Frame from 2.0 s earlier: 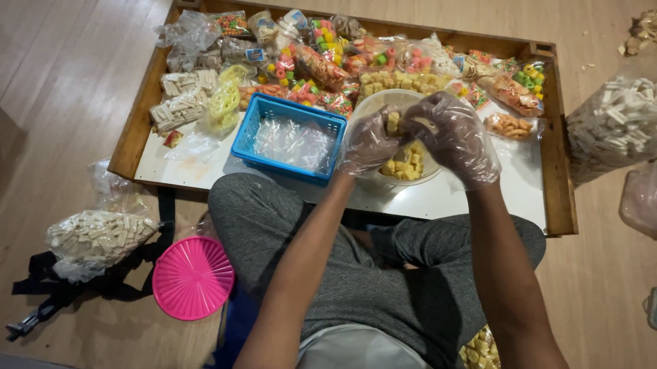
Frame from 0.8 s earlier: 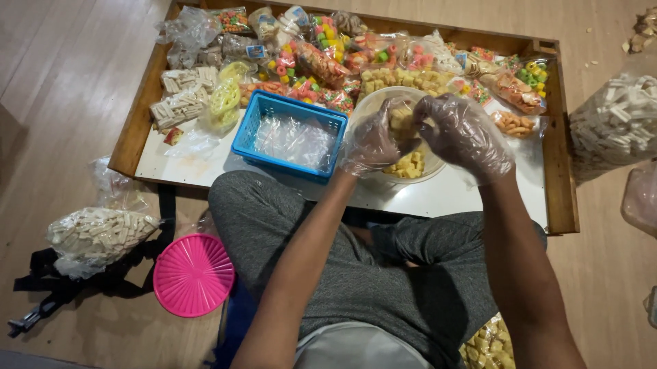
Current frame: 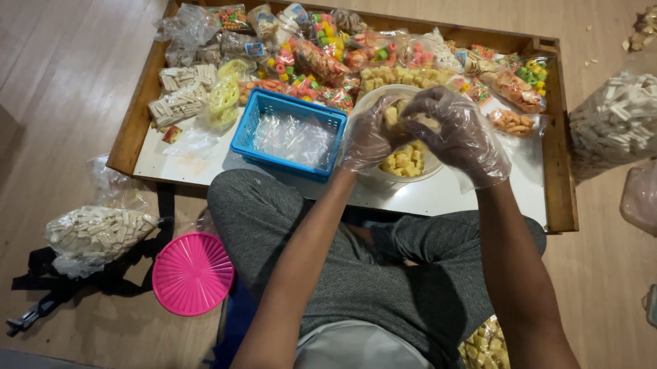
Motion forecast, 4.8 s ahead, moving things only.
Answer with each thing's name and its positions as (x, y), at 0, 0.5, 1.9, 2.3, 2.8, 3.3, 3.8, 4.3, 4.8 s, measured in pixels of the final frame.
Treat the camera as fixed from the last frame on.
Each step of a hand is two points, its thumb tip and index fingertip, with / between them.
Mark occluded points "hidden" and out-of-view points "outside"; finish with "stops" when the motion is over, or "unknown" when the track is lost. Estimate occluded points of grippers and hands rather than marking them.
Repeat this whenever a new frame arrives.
left hand: (411, 140)/(409, 102) (413, 144)/(404, 95) (414, 123)/(398, 100) (419, 127)/(402, 103) (412, 130)/(400, 100) (431, 137)/(394, 92) (423, 134)/(399, 97) (420, 127)/(402, 96) (417, 113)/(399, 97)
right hand: (408, 124)/(408, 114) (405, 125)/(405, 121) (411, 136)/(411, 140) (420, 124)/(416, 116) (410, 121)/(410, 117) (416, 110)/(417, 102) (417, 112)/(418, 107) (424, 108)/(422, 104) (423, 142)/(423, 136)

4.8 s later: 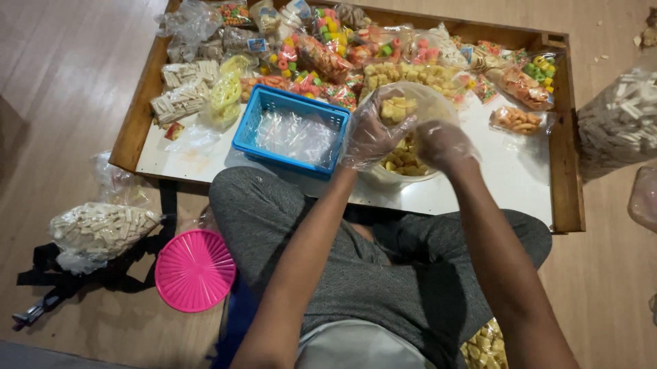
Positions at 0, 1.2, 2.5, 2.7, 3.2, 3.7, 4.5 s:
small clear bag of yellow snack cubes: (396, 109) (403, 116) (414, 119) (405, 118) (391, 41) (386, 66) (383, 71)
left hand: (422, 109)/(404, 93) (418, 122)/(399, 101) (410, 100)/(416, 86) (404, 107)/(409, 98) (368, 39)/(375, 30) (377, 68)/(375, 62) (372, 82)/(373, 76)
right hand: (428, 139)/(428, 133) (416, 97)/(413, 84) (434, 105)/(436, 105) (424, 115)/(425, 107) (437, 127)/(446, 108) (433, 137)/(437, 120) (435, 133)/(433, 121)

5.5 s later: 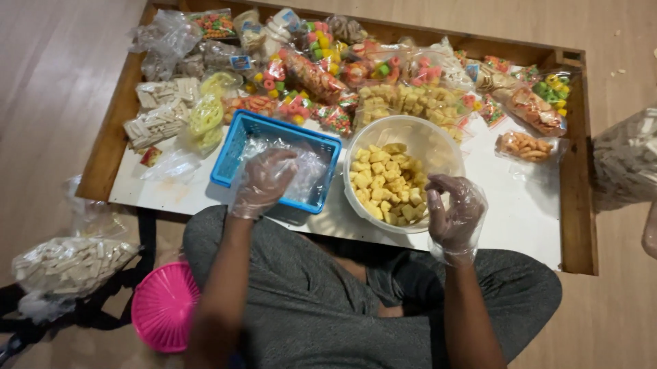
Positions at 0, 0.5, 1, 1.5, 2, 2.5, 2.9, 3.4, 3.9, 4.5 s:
small clear plastic bag: hidden hidden (281, 164) (341, 181) (406, 190) (407, 190) (398, 199) (405, 193) (396, 197) (417, 184)
left hand: (298, 151)/(291, 138) (291, 172)/(276, 160) (288, 160)/(284, 162) (360, 171)/(357, 164) (406, 188)/(404, 184) (399, 180)/(399, 182) (382, 159)/(385, 151) (381, 155)/(392, 152) (371, 151)/(367, 145) (429, 214)/(438, 162)
right hand: (430, 188)/(428, 176) (427, 189)/(426, 179) (426, 191)/(425, 180) (422, 193)/(422, 183) (411, 185)/(412, 184) (419, 178)/(416, 168) (425, 216)/(414, 209) (448, 227)/(438, 204) (440, 203)/(428, 195) (436, 180)/(425, 182)

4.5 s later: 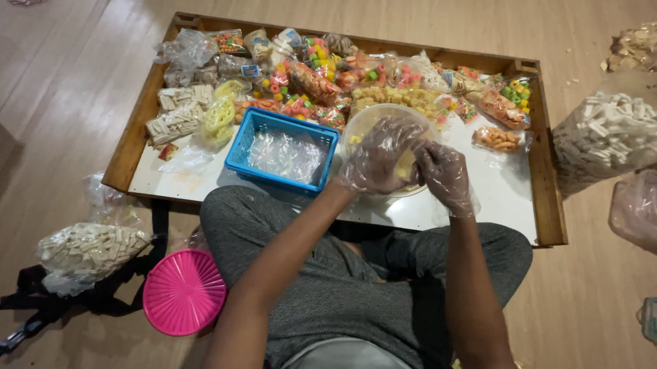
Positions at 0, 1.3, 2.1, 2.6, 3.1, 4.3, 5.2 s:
small clear plastic bag: (404, 154) (395, 156) (398, 159) (400, 157) (421, 146) (401, 153) (397, 141)
left hand: (416, 179)/(420, 132) (413, 178)/(411, 136) (410, 173)/(414, 153) (415, 174)/(421, 145) (410, 157)/(412, 126) (384, 121)/(386, 131) (413, 149)/(412, 120)
right hand: (420, 149)/(411, 153) (401, 174)/(398, 165) (402, 167)/(400, 159) (401, 171)/(402, 154) (459, 168)/(463, 136) (425, 191)/(422, 169) (445, 127)/(444, 115)

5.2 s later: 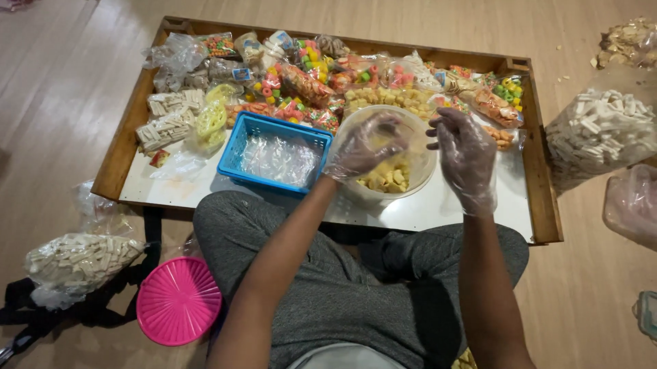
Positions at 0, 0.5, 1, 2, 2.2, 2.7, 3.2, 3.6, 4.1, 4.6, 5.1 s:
small clear plastic bag: (390, 141) (368, 132) (378, 137) (382, 141) (388, 140) (393, 144) (381, 134) (380, 132) (382, 134) (390, 137) (376, 132)
left hand: (407, 149)/(405, 121) (388, 128)/(374, 98) (407, 137)/(384, 103) (408, 156)/(396, 119) (408, 158)/(397, 118) (420, 160)/(401, 113) (405, 136)/(390, 115) (404, 138)/(382, 111) (405, 140)/(386, 115) (410, 148)/(397, 122) (388, 124)/(380, 109)
right hand: (438, 127)/(437, 115) (402, 138)/(399, 134) (400, 134)/(400, 125) (390, 151)/(393, 139) (403, 141)/(401, 135) (406, 143)/(408, 142) (418, 126)/(413, 118) (393, 133)/(394, 138) (399, 145)/(399, 135) (396, 122)/(403, 114) (397, 142)/(398, 128)

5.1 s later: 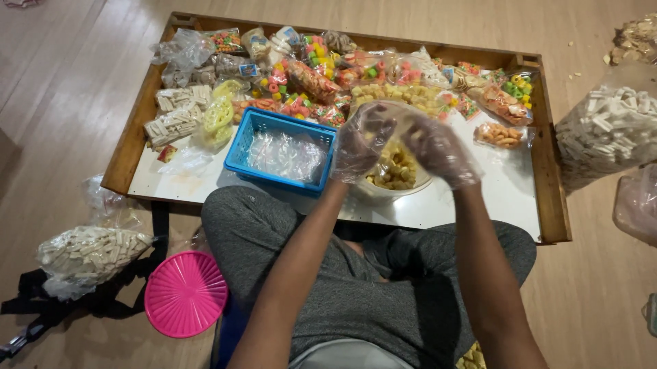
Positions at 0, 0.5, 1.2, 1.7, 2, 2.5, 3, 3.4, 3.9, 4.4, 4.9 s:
small clear plastic bag: (382, 128) (372, 128) (373, 128) (375, 130) (375, 131) (380, 127) (385, 133) (395, 138) (394, 130) (385, 128) (379, 132)
left hand: (394, 119)/(386, 105) (389, 118)/(375, 97) (391, 119)/(379, 100) (393, 121)/(379, 100) (394, 120)/(380, 100) (397, 124)/(381, 104) (412, 147)/(386, 102) (409, 146)/(400, 126) (413, 150)/(390, 105) (405, 139)/(387, 101) (400, 128)/(385, 109)
right hand: (402, 138)/(403, 124) (391, 157)/(384, 158) (385, 163)/(379, 151) (381, 161)/(385, 147) (380, 161)/(390, 146) (407, 97)/(414, 91) (393, 131)/(395, 122) (422, 117)/(419, 114) (421, 115)/(419, 113) (399, 117)/(402, 115) (392, 149)/(396, 146)

